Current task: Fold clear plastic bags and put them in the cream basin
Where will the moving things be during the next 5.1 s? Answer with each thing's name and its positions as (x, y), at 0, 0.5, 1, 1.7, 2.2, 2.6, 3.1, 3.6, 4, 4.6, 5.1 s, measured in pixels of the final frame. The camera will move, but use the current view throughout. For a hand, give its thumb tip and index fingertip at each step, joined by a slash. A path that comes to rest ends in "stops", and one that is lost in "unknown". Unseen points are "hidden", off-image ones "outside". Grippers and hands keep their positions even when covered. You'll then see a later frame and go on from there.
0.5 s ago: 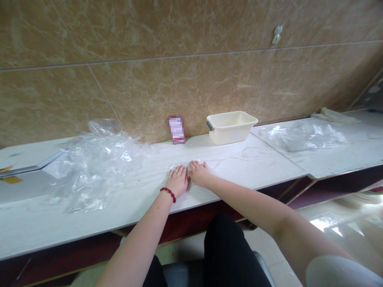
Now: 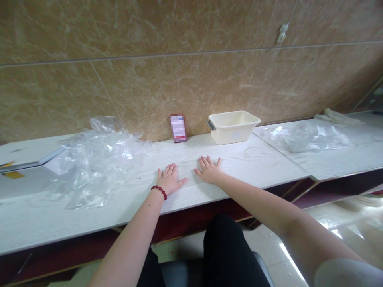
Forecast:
clear plastic bag: (187, 171) (188, 173) (190, 171) (178, 156) (178, 161) (179, 160) (183, 165) (186, 164) (182, 160) (181, 162) (178, 156)
left hand: (187, 179)/(177, 166) (168, 179)/(163, 169) (196, 189)/(193, 174) (170, 152)/(176, 152) (169, 157)/(174, 153) (172, 162)/(173, 155) (169, 161)/(171, 152) (176, 164)/(176, 159) (172, 160)/(170, 156) (174, 161)/(172, 156) (170, 161)/(167, 154)
right hand: (195, 169)/(199, 159) (208, 175)/(205, 171) (208, 178)/(206, 180) (195, 138)/(187, 145) (187, 157)/(186, 159) (189, 155)/(187, 154) (190, 154)/(190, 154) (192, 154)/(193, 154) (190, 152)/(190, 148) (194, 152)/(191, 153) (189, 153)/(190, 154)

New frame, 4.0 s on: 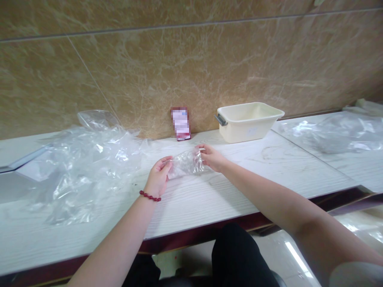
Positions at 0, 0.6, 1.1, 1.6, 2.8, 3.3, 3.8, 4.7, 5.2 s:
left hand: (174, 163)/(172, 158) (176, 164)/(175, 158) (171, 164)/(167, 155) (172, 164)/(167, 154) (178, 169)/(178, 162) (175, 169)/(177, 162) (176, 169)/(177, 161) (178, 171)/(176, 159) (183, 177)/(182, 164)
right hand: (196, 153)/(196, 148) (201, 153)/(197, 154) (195, 154)/(197, 155) (193, 162)/(197, 159) (197, 160)/(197, 151) (196, 159)/(191, 155) (197, 159)/(193, 159) (199, 162)/(198, 156) (181, 179)/(179, 166)

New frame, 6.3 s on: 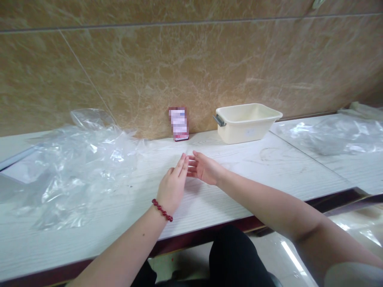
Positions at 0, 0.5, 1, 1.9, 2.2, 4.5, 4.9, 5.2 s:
left hand: (179, 175)/(189, 159) (194, 184)/(206, 176) (177, 165)/(171, 155) (184, 176)/(180, 157) (186, 182)/(182, 156) (185, 179)/(181, 156) (185, 179)/(187, 161) (184, 178)/(188, 165)
right hand: (193, 153)/(188, 158) (192, 166)/(193, 166) (194, 159)/(189, 152) (189, 162)/(190, 166) (190, 160)/(189, 162) unknown

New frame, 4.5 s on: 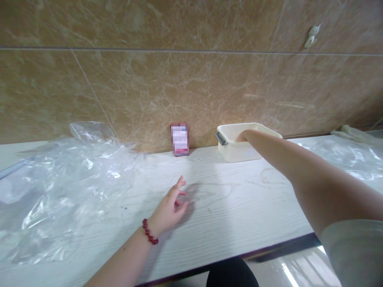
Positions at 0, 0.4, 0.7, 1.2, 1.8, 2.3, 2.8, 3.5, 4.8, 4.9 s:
clear plastic bag: hidden hidden hidden hidden hidden (89, 175) (106, 166) (153, 192) (186, 196) (186, 189)
left hand: (185, 202)/(182, 177) (185, 202)/(188, 182) (184, 202)/(189, 186) (151, 188)/(152, 177) (89, 170)/(88, 172) (84, 162)/(77, 164) (89, 152)/(90, 156) (143, 191)/(141, 189) (160, 160)/(157, 162) (165, 157)/(160, 157)

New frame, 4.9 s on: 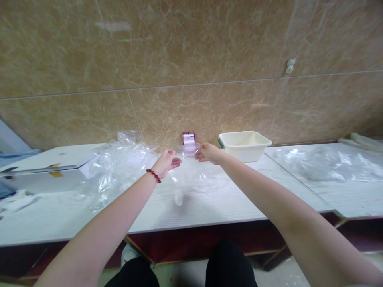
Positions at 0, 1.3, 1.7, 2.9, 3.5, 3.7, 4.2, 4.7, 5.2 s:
clear plastic bag: (190, 175) (194, 149) (194, 157) (182, 183) (198, 174) (197, 173) (198, 167) (192, 166) (194, 174)
left hand: (177, 152)/(174, 153) (182, 159)/(181, 159) (179, 159)/(177, 165) (169, 168)/(172, 166) (182, 172)/(178, 173) (182, 175)/(177, 174) (173, 173)/(176, 170) (192, 166)/(179, 147) (177, 158)/(178, 157)
right hand: (197, 147)/(197, 150) (207, 135)/(209, 137) (209, 137)/(208, 142) (203, 196)/(200, 198) (218, 157)/(217, 160) (219, 157)/(218, 159) (218, 147)/(217, 150) (197, 144)/(198, 146) (197, 158)/(201, 150)

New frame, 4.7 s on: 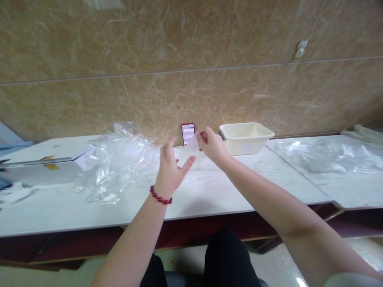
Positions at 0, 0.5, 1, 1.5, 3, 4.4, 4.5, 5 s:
clear plastic bag: (193, 158) (194, 166) (186, 155) (190, 153) (193, 169) stops
left hand: (192, 158)/(178, 138) (177, 150)/(177, 149) (180, 130)/(179, 131) (181, 138)/(182, 137) (185, 181)/(187, 184) (209, 194)/(210, 180) (209, 194)/(210, 181) (205, 186)/(207, 177)
right hand: (197, 135)/(198, 137) (197, 149)/(201, 142) (196, 142)/(200, 142) (204, 141)/(203, 137) (206, 190)/(206, 166) (189, 154)/(189, 155) (189, 152)/(189, 153) (204, 152)/(203, 154)

